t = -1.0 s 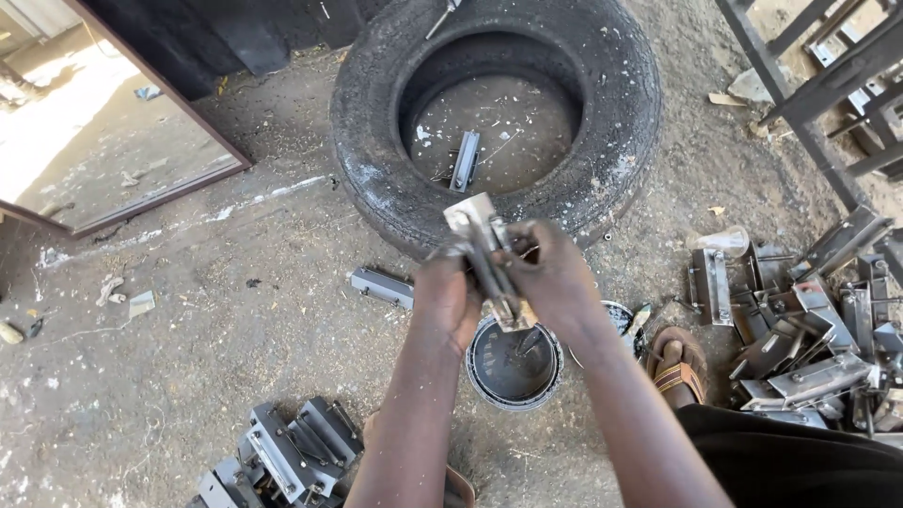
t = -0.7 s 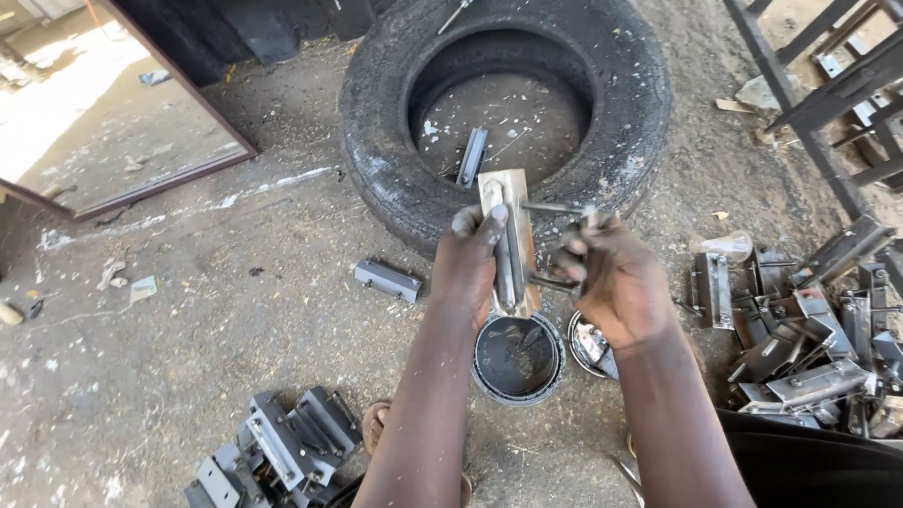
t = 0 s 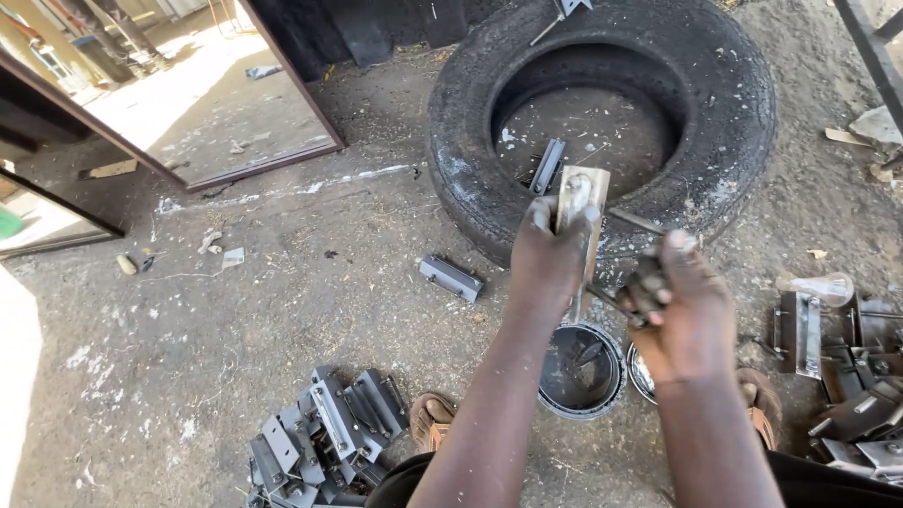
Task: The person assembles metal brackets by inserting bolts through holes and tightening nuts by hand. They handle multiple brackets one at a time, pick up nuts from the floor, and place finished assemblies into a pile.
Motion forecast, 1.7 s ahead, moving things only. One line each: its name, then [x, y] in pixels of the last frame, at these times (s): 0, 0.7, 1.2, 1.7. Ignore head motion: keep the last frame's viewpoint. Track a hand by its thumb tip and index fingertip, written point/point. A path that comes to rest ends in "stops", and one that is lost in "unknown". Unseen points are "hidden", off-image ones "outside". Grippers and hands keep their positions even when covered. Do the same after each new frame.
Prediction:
metal angle bracket with two long bolts: [580, 237] [598, 250] [607, 227] [637, 220]
narrow metal clamp strip: [660, 271] [633, 263] [635, 260] [659, 267]
left hand: [581, 210]/[573, 207] [589, 249]/[594, 238] [588, 249]/[591, 230] [609, 260]/[611, 245]
right hand: [687, 238]/[672, 257] [591, 266]/[617, 267] [595, 258]/[613, 257] [614, 266]/[637, 278]

